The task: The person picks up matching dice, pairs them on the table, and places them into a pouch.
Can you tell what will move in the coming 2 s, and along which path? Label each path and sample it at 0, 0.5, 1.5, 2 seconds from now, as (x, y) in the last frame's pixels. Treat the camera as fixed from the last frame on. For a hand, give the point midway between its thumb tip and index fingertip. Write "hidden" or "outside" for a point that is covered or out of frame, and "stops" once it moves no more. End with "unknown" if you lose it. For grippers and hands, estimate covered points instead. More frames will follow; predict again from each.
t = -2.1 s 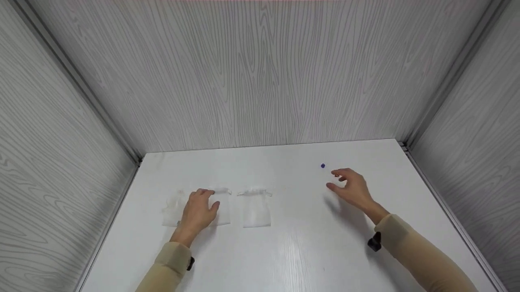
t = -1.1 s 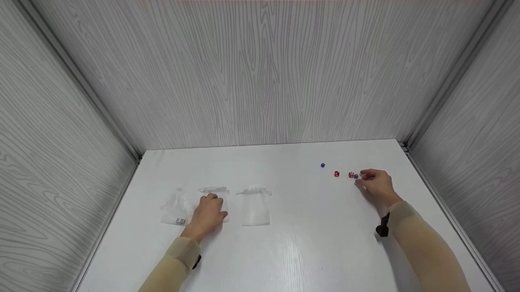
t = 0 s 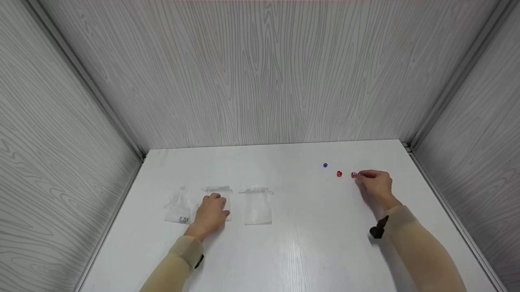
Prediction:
small blue die: (358, 174) (323, 183) (296, 211) (296, 212)
right hand: (354, 171) (320, 179) (292, 207) (293, 203)

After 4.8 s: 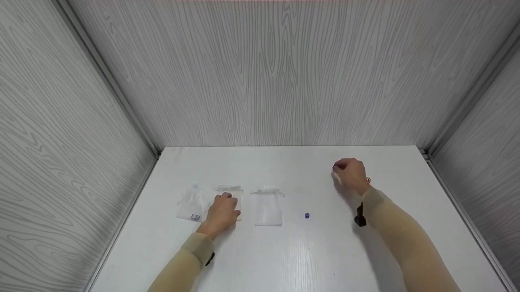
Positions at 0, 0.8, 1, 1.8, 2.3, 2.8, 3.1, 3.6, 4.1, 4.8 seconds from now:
small blue die: (334, 167) (312, 202) (310, 211) (310, 216) stops
sheer white drawstring pouch: (228, 204) (228, 204) (228, 204) (228, 204) (229, 203) (229, 203) (229, 204) (239, 192) (261, 189) (283, 187)
left hand: (235, 204) (235, 204) (235, 204) (235, 204) (231, 203) (230, 201) (230, 197) (238, 190) (259, 188) (282, 190)
right hand: (330, 164) (308, 198) (307, 206) (306, 213) (309, 212) (311, 211) (312, 205) (310, 198) (303, 186) (289, 180)

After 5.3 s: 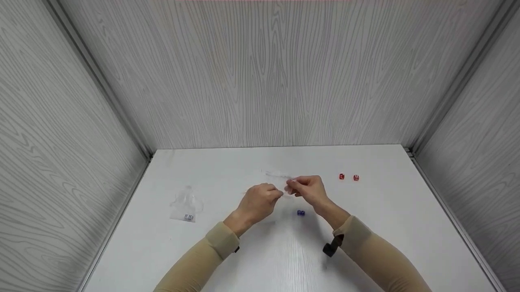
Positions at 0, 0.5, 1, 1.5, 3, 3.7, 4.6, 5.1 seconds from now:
sheer white drawstring pouch: (277, 186) (284, 190) (289, 194) (293, 191) (295, 195) (291, 196) (265, 199) (261, 200)
left hand: (278, 191) (271, 183) (276, 182) (277, 180) (285, 182) (282, 183) (258, 186) (253, 188)
right hand: (284, 180) (290, 178) (296, 181) (304, 176) (300, 177) (297, 180) (297, 200) (298, 210)

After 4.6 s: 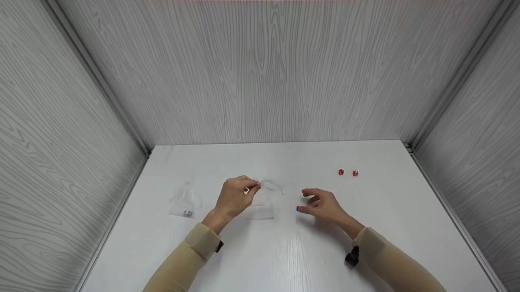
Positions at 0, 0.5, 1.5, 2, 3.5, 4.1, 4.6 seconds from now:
small blue die: (302, 209) (302, 209) (303, 204) (300, 190) (265, 207) (262, 206) (261, 206)
right hand: (296, 196) (297, 206) (299, 198) (295, 186) (280, 175) (292, 182) (294, 197)

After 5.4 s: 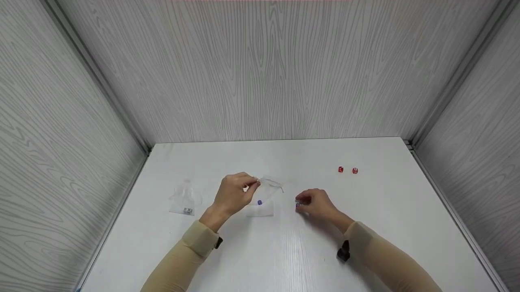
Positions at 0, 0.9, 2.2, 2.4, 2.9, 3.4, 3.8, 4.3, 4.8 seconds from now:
small blue die: (297, 204) (297, 203) (274, 177) (275, 191) (264, 207) (272, 211) (291, 205) stops
small blue die: (259, 203) (260, 203) (259, 202) (261, 203) (260, 207) (268, 209) (287, 204) (289, 209) (291, 208)
sheer white drawstring pouch: (264, 192) (264, 193) (265, 192) (267, 193) (267, 195) (271, 196) (281, 194) (283, 199) (284, 197)
left hand: (256, 180) (256, 180) (260, 180) (260, 180) (260, 180) (262, 179) (263, 173) (271, 181) (270, 185)
right hand: (293, 201) (292, 200) (269, 175) (270, 176) (276, 176) (280, 183) (286, 184) stops

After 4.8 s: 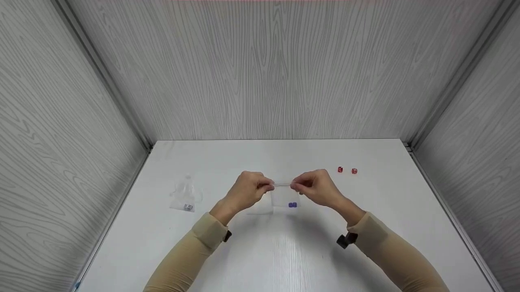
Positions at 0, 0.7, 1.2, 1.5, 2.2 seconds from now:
small blue die: (295, 204) (297, 209) (287, 203) (283, 198) (261, 200)
small blue die: (291, 205) (293, 209) (283, 204) (280, 200) (257, 201)
sheer white drawstring pouch: (284, 195) (286, 198) (278, 195) (274, 193) (254, 193)
left hand: (271, 183) (267, 182) (253, 178) (247, 176) (226, 173)
right hand: (288, 183) (292, 183) (295, 182) (296, 178) (275, 184)

